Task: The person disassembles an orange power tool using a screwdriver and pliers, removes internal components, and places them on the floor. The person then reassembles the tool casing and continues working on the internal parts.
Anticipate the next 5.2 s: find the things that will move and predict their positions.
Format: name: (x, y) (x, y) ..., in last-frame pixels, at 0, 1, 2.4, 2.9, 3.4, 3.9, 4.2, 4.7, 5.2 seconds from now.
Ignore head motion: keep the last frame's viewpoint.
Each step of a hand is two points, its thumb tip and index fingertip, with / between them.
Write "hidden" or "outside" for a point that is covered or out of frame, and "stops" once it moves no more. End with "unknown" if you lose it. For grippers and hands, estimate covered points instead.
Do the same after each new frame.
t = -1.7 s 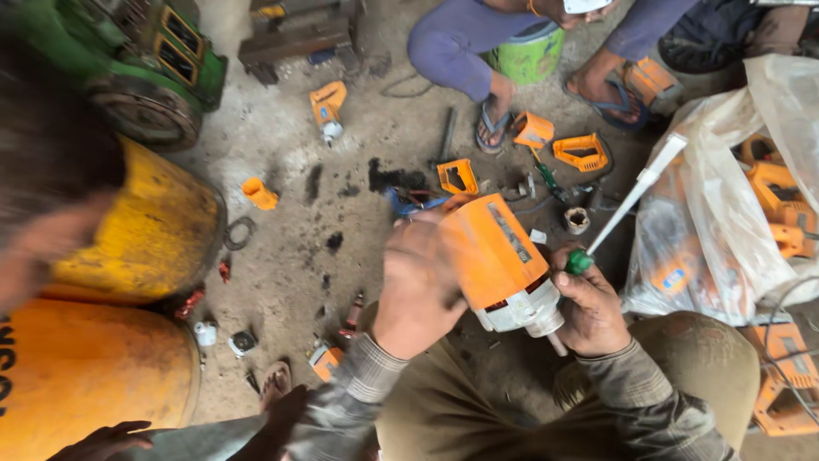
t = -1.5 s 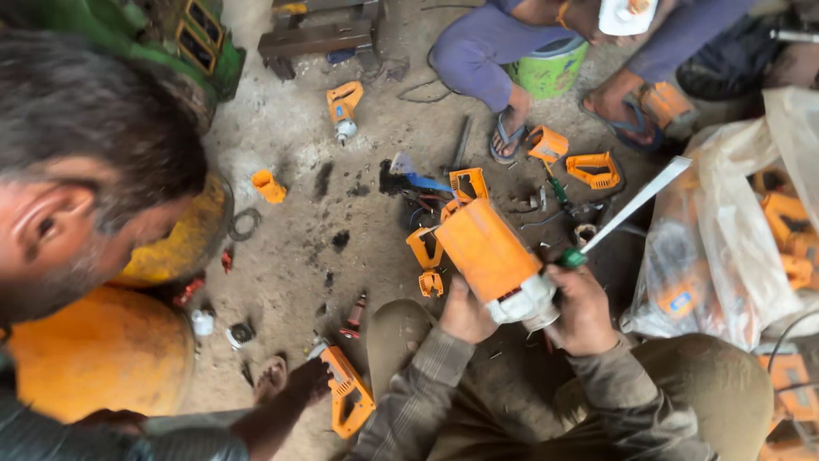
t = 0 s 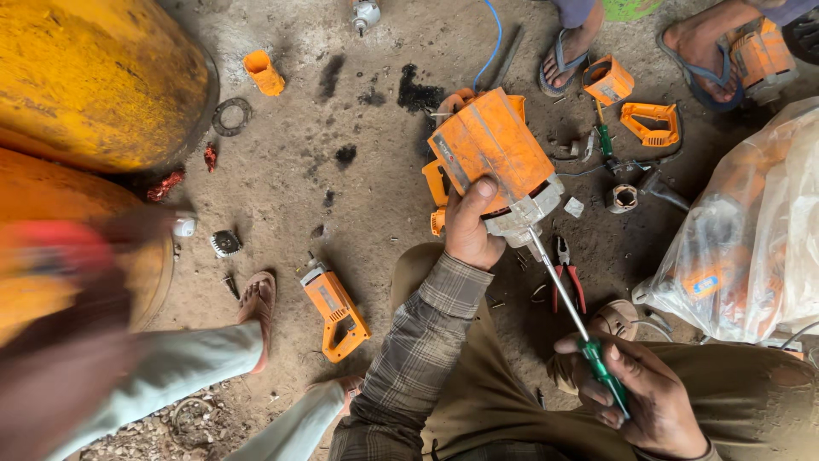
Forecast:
orange power tool body with grey metal gear head: (496, 164) (494, 156) (464, 128) (473, 115) (464, 119) (466, 121) (471, 121) (471, 123) (500, 128)
long screwdriver with green handle: (578, 324) (562, 317) (618, 209) (642, 173) (638, 170) (634, 173) (640, 177) (639, 180) hidden
left hand: (484, 186)/(485, 154) (483, 191)/(484, 155) (472, 116)/(458, 105) (475, 108)/(462, 99) (465, 111)/(451, 105) (472, 107)/(458, 103) (473, 109)/(460, 104) (473, 112)/(460, 108) (522, 130)/(494, 113)
right hand: (616, 348)/(566, 349) (583, 347)/(549, 344) (677, 231)/(689, 211) (705, 206)/(717, 213) (688, 216)/(710, 204) (697, 211)/(707, 198) (691, 222)/(716, 209) (701, 222)/(713, 208) (655, 208)/(656, 188)

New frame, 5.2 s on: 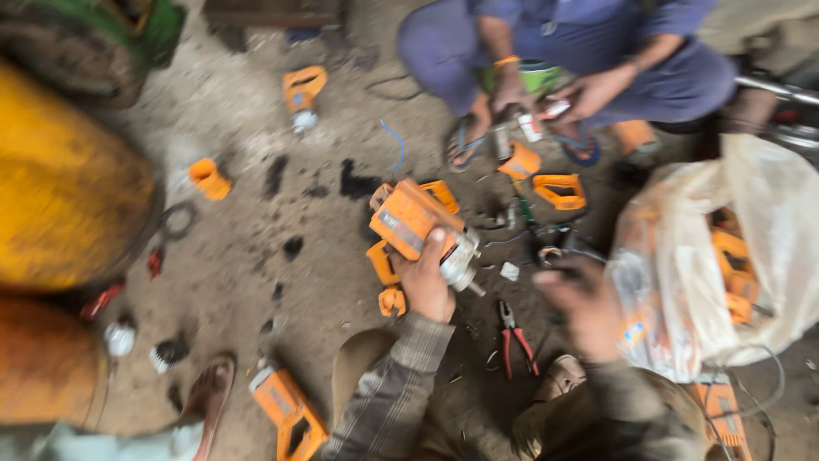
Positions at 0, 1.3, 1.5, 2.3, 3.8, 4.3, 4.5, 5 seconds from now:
orange power tool body with grey metal gear head: (422, 230) (402, 217) (393, 216) (386, 215) (388, 215) (372, 190) (375, 195) (383, 209)
long screwdriver with green handle: hidden (548, 246) (550, 259) (511, 306) (526, 304) (516, 292) (513, 287) (504, 275)
left hand: (439, 233)/(417, 217) (365, 231)/(406, 202) (357, 233)/(399, 202) (351, 241)/(386, 204) (362, 244)/(388, 208) (410, 220)/(405, 209) unknown
right hand: (550, 287)/(549, 271) (596, 260)/(607, 264) (565, 314)/(574, 293) (553, 331)/(526, 311) (576, 329)/(542, 313) unknown

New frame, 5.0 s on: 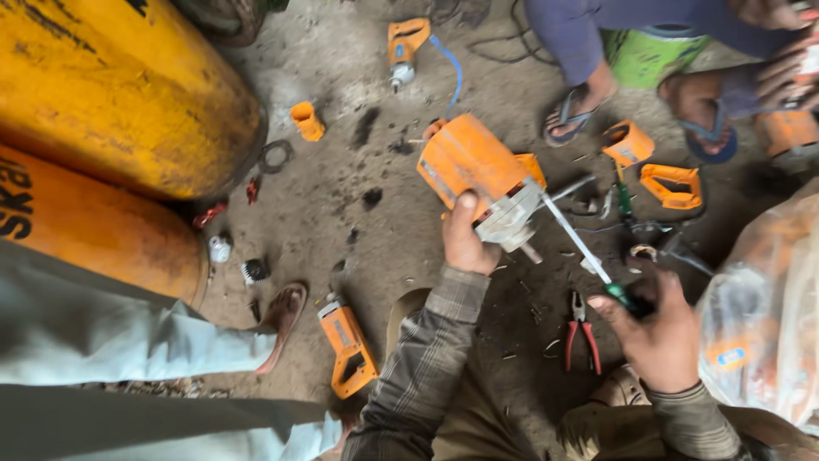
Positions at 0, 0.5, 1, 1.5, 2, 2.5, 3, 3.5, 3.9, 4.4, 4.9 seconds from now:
orange power tool body with grey metal gear head: (479, 177) (484, 180) (480, 179) (475, 179) (472, 181) (473, 186) (472, 187) (473, 186) (490, 189) (548, 223) (566, 227)
long screwdriver with green handle: (596, 269) (611, 261) (604, 276) (599, 264) (623, 249) (626, 244) (626, 246) (632, 251) (675, 286) (592, 342) (592, 346)
left hand: (470, 201)/(475, 181) (467, 197)/(483, 172) (464, 201)/(481, 173) (464, 195)/(472, 171) (447, 186)/(481, 165) (446, 187)/(481, 169) (447, 188)/(480, 171) (449, 188)/(483, 171) (473, 197)/(493, 176) (536, 246)/(535, 206) (528, 237)/(575, 196)
right hand: (609, 300)/(624, 281) (612, 294)/(638, 283) (624, 307)/(626, 293) (663, 289)/(642, 273) (676, 294)/(687, 292) (666, 296)/(681, 285) (666, 298)/(689, 280) (673, 300)/(685, 290) (750, 309)/(755, 307) (612, 276)/(606, 283) (604, 291)/(593, 251)

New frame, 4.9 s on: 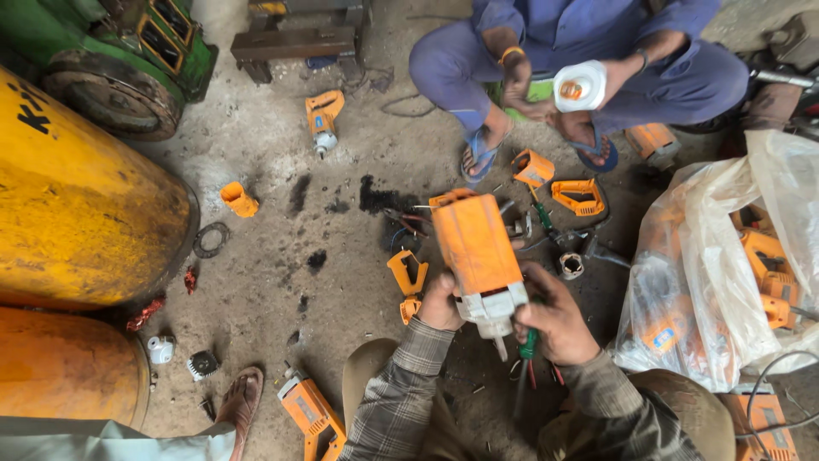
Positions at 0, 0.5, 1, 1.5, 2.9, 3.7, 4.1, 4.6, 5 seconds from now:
orange power tool body with grey metal gear head: (480, 256) (460, 234) (401, 216) (393, 223) (407, 223) stops
long screwdriver with green handle: (526, 359) (585, 317) (620, 371) (549, 317) (523, 317) (519, 317) (521, 320) (528, 319) (531, 320)
left hand: (447, 273)/(482, 228) (428, 262)/(466, 226) (380, 246)/(399, 217) (370, 245)/(392, 216) (391, 246)/(404, 218) (390, 249)/(404, 223) (390, 249)/(406, 222) (397, 250)/(406, 220) (405, 252)/(412, 221)
right hand: (521, 307)/(510, 271) (606, 274)/(605, 261) (602, 292)/(595, 293) (584, 316)/(586, 308) (565, 327)/(537, 322) (561, 334)/(537, 327) (559, 335)/(535, 330) (566, 333)/(545, 327) (562, 336)/(543, 332)

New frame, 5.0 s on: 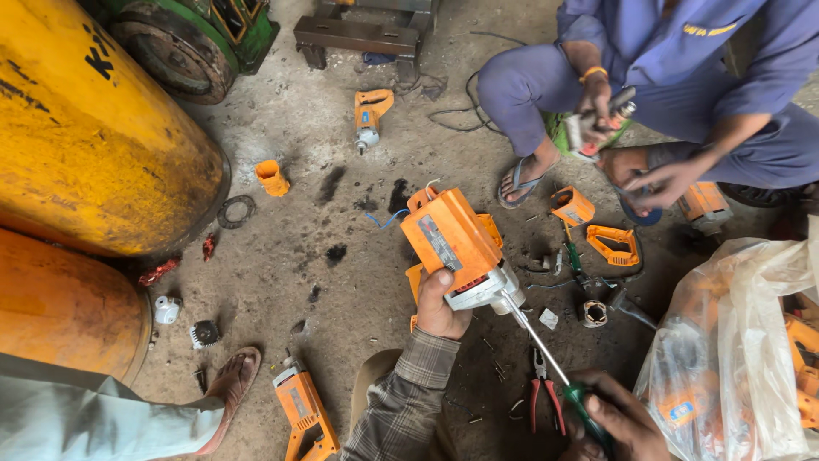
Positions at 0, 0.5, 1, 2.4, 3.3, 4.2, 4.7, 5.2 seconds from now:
orange power tool body with grey metal gear head: (458, 247) (462, 244) (458, 252) (456, 253) (458, 257) (465, 259) (466, 256) (500, 270)
long screwdriver with green handle: (559, 373) (566, 362) (566, 354) (558, 335) (589, 313) (597, 315) (605, 311) (595, 413)
left hand: (446, 276)/(457, 243) (458, 275)/(459, 239) (464, 271)/(448, 241) (464, 263)/(448, 239) (453, 256)/(464, 248) (458, 258)/(462, 248) (463, 258)/(463, 244) (503, 286)/(486, 255)
right hand: (593, 399)/(569, 387) (577, 391)/(575, 374) (582, 363)/(563, 372) (569, 370)/(581, 344) (624, 359)/(645, 350) (638, 367)/(663, 347) (663, 354)/(679, 336) (590, 340)/(582, 322)

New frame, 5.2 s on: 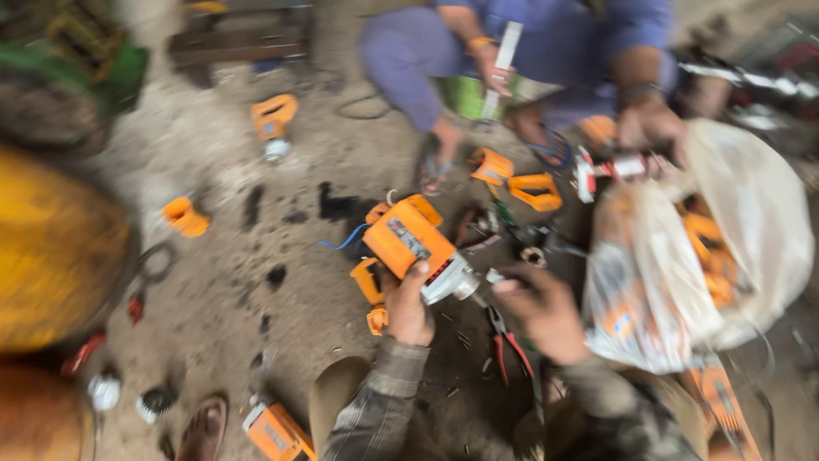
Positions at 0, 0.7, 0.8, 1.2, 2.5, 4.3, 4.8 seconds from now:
orange power tool body with grey metal gear head: (417, 251) (438, 263) (437, 262) (437, 263) (440, 263) hidden (424, 271)
long screwdriver with green handle: (527, 359) (525, 372) (533, 378) (527, 369) (527, 375) hidden hidden
left hand: (422, 267)/(403, 240) (449, 283)/(431, 254) (449, 283)/(429, 253) (447, 282)/(427, 252) (452, 281)/(436, 256) unknown
right hand: (510, 293)/(499, 279) (486, 305)/(489, 302) (486, 305)/(487, 298) (486, 300)/(487, 293) (487, 312)/(493, 306) unknown

